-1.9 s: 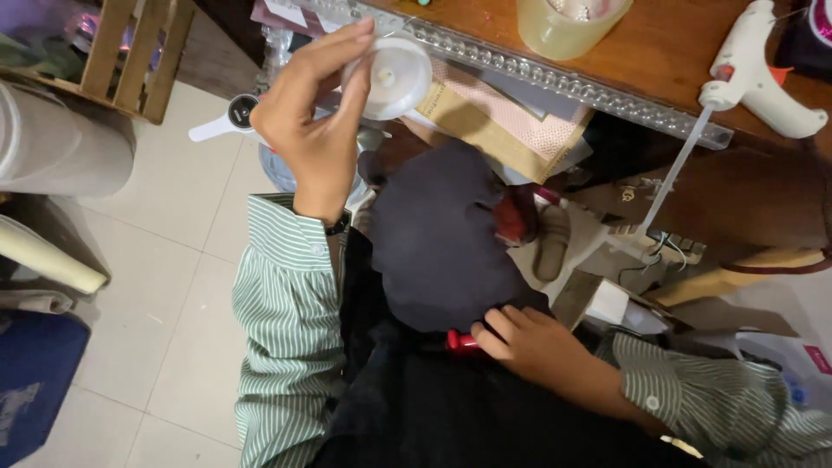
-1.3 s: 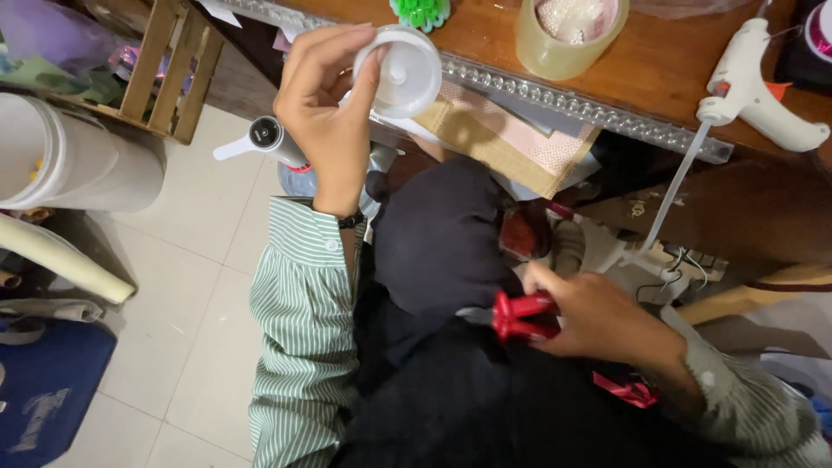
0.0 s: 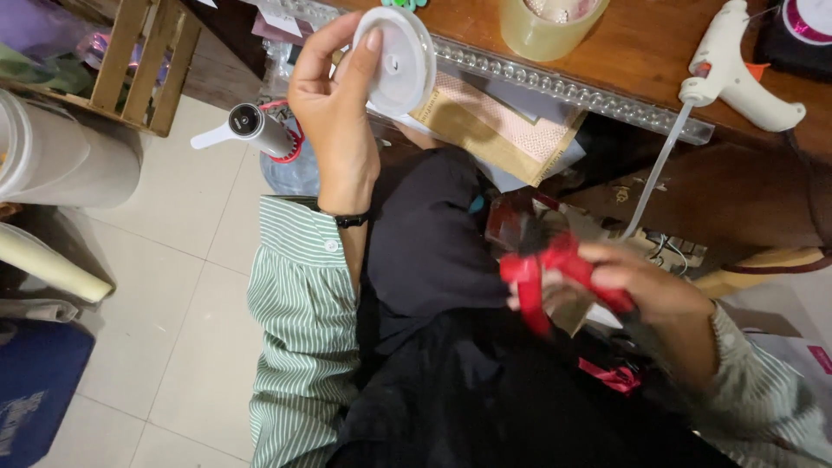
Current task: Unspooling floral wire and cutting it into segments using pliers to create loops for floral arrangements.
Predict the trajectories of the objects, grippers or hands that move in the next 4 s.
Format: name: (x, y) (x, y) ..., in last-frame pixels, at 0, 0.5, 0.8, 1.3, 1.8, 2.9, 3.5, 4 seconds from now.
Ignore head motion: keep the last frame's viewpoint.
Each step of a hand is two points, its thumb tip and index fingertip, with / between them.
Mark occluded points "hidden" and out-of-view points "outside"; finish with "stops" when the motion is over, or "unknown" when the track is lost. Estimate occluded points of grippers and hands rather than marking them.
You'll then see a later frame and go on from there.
translucent white plastic spool: (394, 64) (409, 52) (410, 39) (407, 25) (402, 20) (357, 38) (363, 43) (399, 34)
large red-handled cutting pliers: (549, 270) (506, 82) (501, 55) (504, 23) (489, 36) (486, 15) (475, 57) (470, 58)
left hand: (374, 38)/(357, 21) (389, 26)/(388, 11) (392, 14)/outside outside outside (334, 4)/outside (338, 16)/outside (396, 4)/outside
right hand: (582, 278)/(545, 276) (523, 100)/(497, 89) (515, 67)/(488, 69) (510, 37)/(493, 22) (503, 48)/(479, 55) (495, 17)/(472, 28) (487, 68)/(456, 67) (479, 78)/(487, 96)

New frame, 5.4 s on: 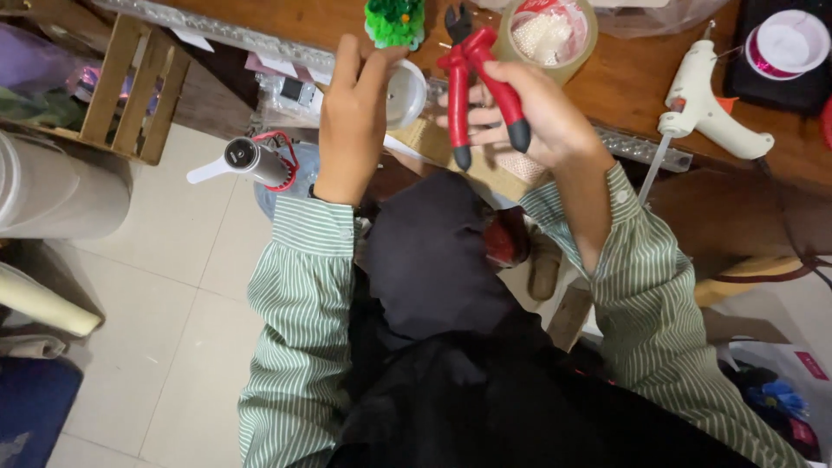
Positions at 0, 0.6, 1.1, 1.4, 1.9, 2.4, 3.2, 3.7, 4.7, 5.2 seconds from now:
translucent white plastic spool: (391, 95) (381, 154) (313, 185) (308, 194) (438, 192) (459, 210) (444, 219) (423, 242) (416, 233) (418, 233)
large red-handled cutting pliers: (473, 70) (469, 74) (494, 154) (572, 159) (604, 75) (600, 99) stops
left hand: (390, 71)/(396, 49) (362, 125)/(374, 108) (297, 155)/(293, 139) (293, 161)/(287, 146) (440, 160)/(441, 137) (462, 182)/(475, 163) (432, 229)/(411, 191) (412, 227)/(406, 213) (402, 215)/(394, 215) (411, 233)/(404, 189)
right hand: (483, 64)/(454, 81) (489, 73)/(433, 86) (502, 175)/(492, 180) (559, 177)/(567, 180) (587, 97)/(628, 85) (486, 180)/(485, 165) (487, 194)/(494, 203) (500, 214)/(506, 217) (464, 257)/(470, 263) (468, 240)/(470, 241)

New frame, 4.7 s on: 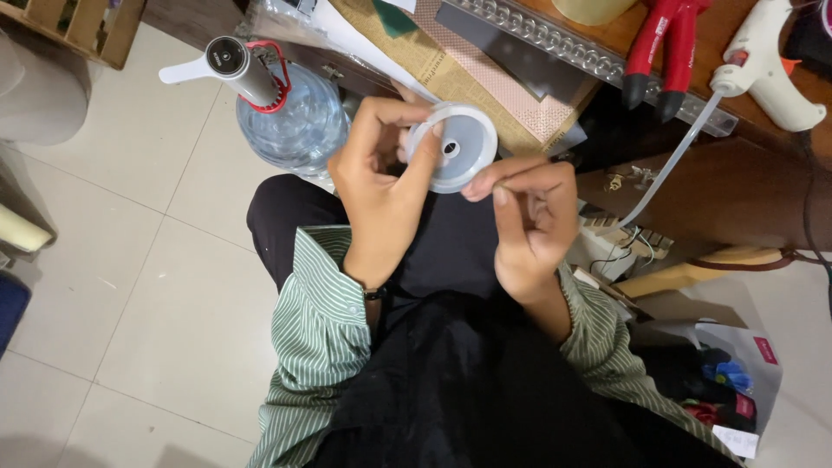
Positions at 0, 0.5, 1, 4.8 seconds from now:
translucent white plastic spool: (451, 148) (446, 151) (482, 175) outside
left hand: (436, 124)/(426, 124) (442, 149)/(440, 96) (505, 161)/(507, 132) (520, 235)/(530, 221)
right hand: (503, 183)/(508, 191) (506, 166)/(507, 169) (557, 196)/(555, 167) unknown

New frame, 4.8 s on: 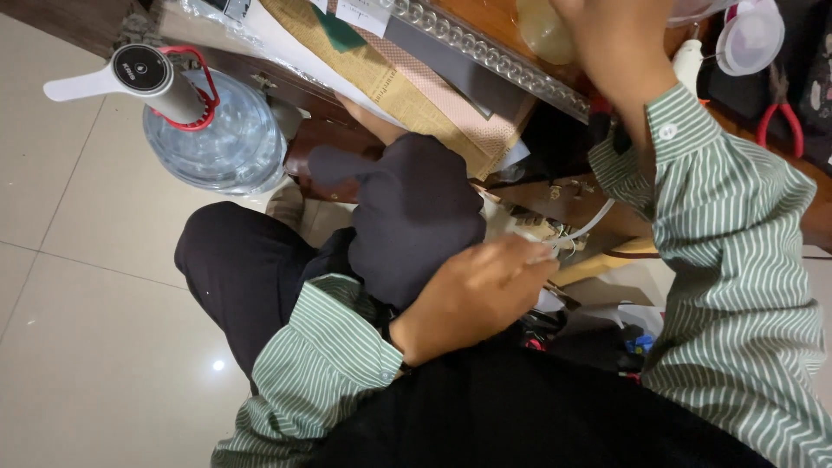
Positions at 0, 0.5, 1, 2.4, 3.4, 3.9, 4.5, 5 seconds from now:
short thin pink wire piece: hidden hidden hidden hidden (444, 315) (385, 293) (428, 265) (469, 283)
left hand: (542, 275)/(551, 261) (512, 50)/outside (580, 25)/outside (444, 87)/(436, 70) (270, 303)/(273, 306) (366, 307)/(363, 272) (394, 282)/(431, 296) (452, 290)/(479, 301)

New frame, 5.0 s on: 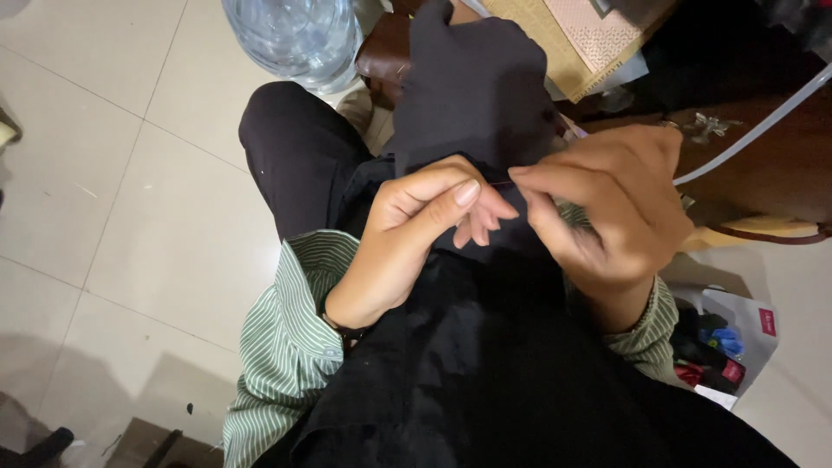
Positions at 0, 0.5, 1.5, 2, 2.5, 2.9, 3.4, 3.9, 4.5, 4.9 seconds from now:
short thin pink wire piece: (502, 183) (506, 187) (513, 160) (507, 181) (502, 198) (498, 192) (496, 176) stops
left hand: (476, 186)/(510, 210) (344, 120)/(381, 195) (485, 197)/(510, 183) (482, 190)/(484, 179) (494, 204)/(507, 180) (486, 193)/(486, 181) (490, 185)/(486, 173) (489, 188)/(481, 157) (489, 185)/(477, 156) (479, 180)/(470, 154)
right hand: (520, 157)/(521, 175) (548, 167)/(541, 182) (530, 151)/(529, 153) (521, 176)/(523, 184) (503, 187)/(509, 183) (508, 194)/(512, 189) (480, 189)/(506, 179) (496, 177)/(510, 169) (507, 173)/(504, 175) (513, 163)/(511, 174)

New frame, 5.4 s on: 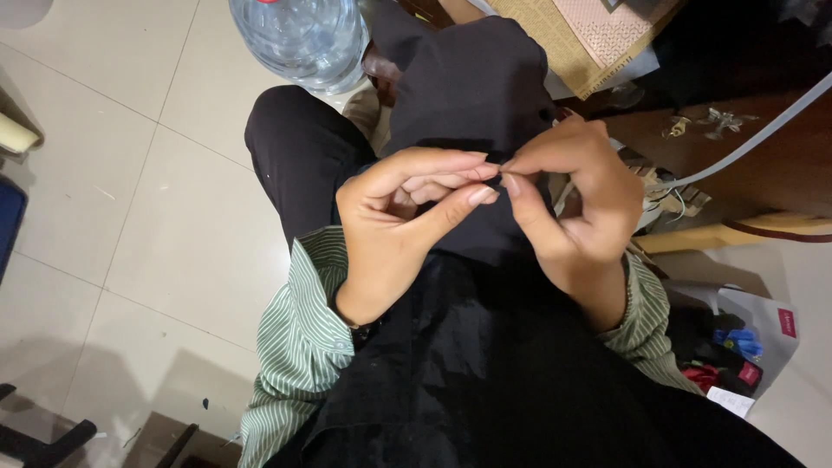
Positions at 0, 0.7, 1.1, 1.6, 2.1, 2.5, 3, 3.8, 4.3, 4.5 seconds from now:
short thin pink wire piece: (501, 174) (497, 169) (487, 171) (493, 178) (492, 181) (486, 186) (488, 186) stops
left hand: (488, 196)/(478, 158) (484, 188)/(479, 170) (468, 175)/(457, 167) (484, 186)/(466, 173) (481, 187)/(475, 180) (476, 187)/(469, 172) (484, 184)/(476, 174) (486, 182)/(480, 175) (489, 184)/(476, 164) (488, 189)/(460, 161)
right hand: (506, 169)/(509, 169) (508, 160)/(511, 160) (483, 187)/(490, 167) (494, 166)/(507, 169) (489, 173)/(501, 176) (473, 195)/(493, 194) (470, 192)/(479, 202) (471, 175)/(493, 184) (497, 175)/(488, 137) (489, 180)/(490, 161)

